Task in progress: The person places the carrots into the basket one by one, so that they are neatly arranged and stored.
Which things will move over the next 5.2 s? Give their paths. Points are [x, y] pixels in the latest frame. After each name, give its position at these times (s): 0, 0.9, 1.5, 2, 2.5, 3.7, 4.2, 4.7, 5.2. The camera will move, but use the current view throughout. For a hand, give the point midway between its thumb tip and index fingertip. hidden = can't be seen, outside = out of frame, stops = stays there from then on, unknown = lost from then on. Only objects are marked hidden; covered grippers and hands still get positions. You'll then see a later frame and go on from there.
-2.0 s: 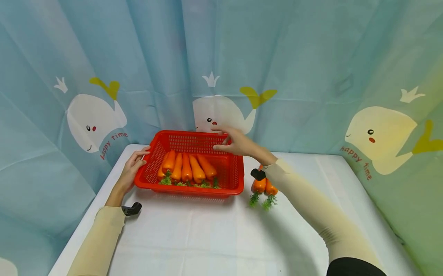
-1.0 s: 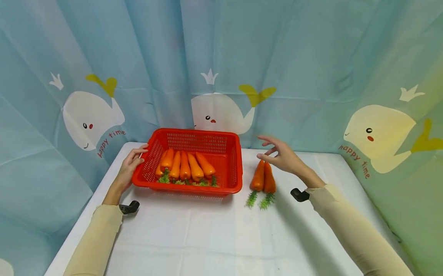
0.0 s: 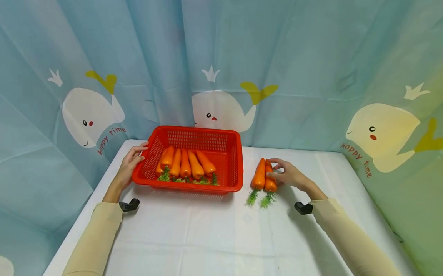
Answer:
orange carrot with green leaves: [270, 180] [270, 180] [272, 180] [275, 170] [264, 154] [198, 152] [185, 160] [182, 161] [181, 161]
right hand: [276, 168] [275, 170] [277, 170] [279, 162] [268, 144] [201, 142] [189, 150] [186, 153] [186, 153]

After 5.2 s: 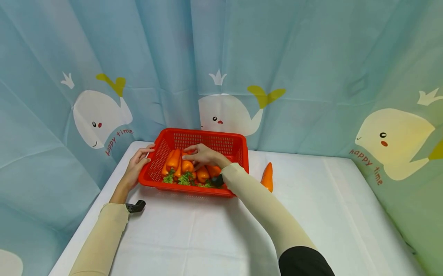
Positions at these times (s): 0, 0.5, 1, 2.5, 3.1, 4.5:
right hand: [191, 156] [197, 154] [214, 150] [273, 157] [275, 170] [272, 175]

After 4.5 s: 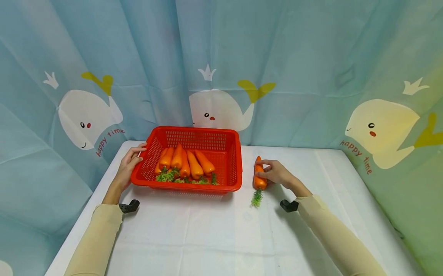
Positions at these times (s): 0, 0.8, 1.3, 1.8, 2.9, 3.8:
orange carrot with green leaves: [260, 176] [268, 163] [272, 158] [261, 150] [198, 153] [189, 161]
right hand: [265, 169] [273, 157] [278, 152] [266, 143] [203, 147] [194, 154]

